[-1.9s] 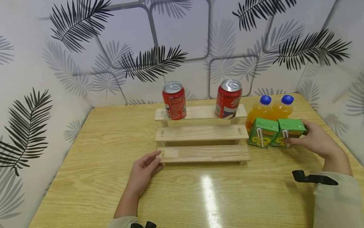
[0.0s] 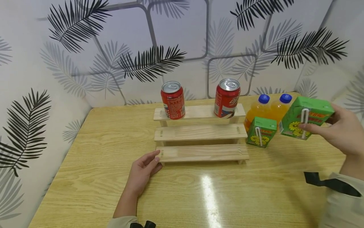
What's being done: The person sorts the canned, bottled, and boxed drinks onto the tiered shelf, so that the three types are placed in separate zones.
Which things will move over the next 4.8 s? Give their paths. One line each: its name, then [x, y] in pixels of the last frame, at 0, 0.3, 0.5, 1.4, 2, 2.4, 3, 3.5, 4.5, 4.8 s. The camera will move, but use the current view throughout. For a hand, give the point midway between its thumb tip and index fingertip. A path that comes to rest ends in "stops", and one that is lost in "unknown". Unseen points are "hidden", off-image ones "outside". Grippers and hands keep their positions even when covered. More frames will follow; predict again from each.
green drink carton with straw: [306, 117] [298, 118] [294, 119] [270, 121] [254, 123] [246, 124] [237, 123] [231, 123] [219, 126] [217, 126]
right hand: [294, 115] [287, 117] [283, 118] [263, 120] [247, 123] [239, 123] [232, 124] [226, 124] [215, 125] [213, 125]

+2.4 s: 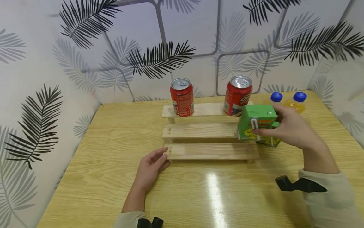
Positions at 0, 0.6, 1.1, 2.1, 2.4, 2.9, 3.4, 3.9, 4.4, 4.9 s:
green drink carton with straw: [257, 122] [247, 121] [241, 121] [230, 124] [227, 124] [221, 124] [213, 122] [205, 122] [199, 122] [193, 120]
right hand: [250, 121] [242, 122] [236, 122] [225, 123] [223, 123] [218, 124] [210, 123] [204, 123] [199, 122] [193, 120]

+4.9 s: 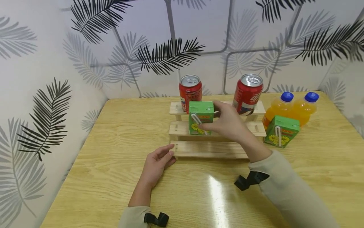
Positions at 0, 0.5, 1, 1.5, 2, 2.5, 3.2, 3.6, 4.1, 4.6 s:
green drink carton with straw: [201, 118] [195, 118] stops

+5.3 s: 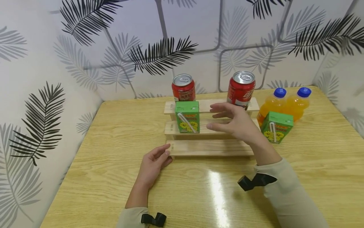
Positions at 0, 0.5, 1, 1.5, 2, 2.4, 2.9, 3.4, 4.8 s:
right hand: [208, 116] [212, 116] [215, 118] [218, 118] [225, 116] [229, 114] [232, 115] [233, 115] [243, 115]

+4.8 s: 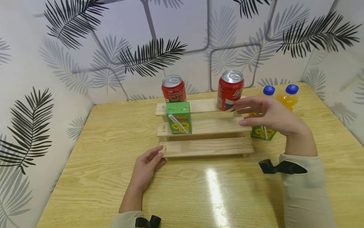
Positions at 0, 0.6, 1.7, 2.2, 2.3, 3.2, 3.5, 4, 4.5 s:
right hand: [234, 114] [240, 114] [250, 111] [253, 111] [253, 111] [261, 112] [264, 111] [266, 111] [270, 111]

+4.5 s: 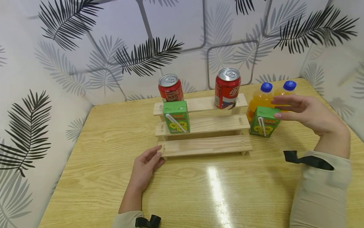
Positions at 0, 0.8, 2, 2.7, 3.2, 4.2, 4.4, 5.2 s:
green drink carton with straw: [265, 122] [265, 122] [265, 122] [268, 115] [270, 112] [271, 109] [271, 109] [268, 109]
right hand: [268, 108] [266, 112] [265, 117] [268, 110] [269, 105] [270, 100] [271, 100] [267, 101]

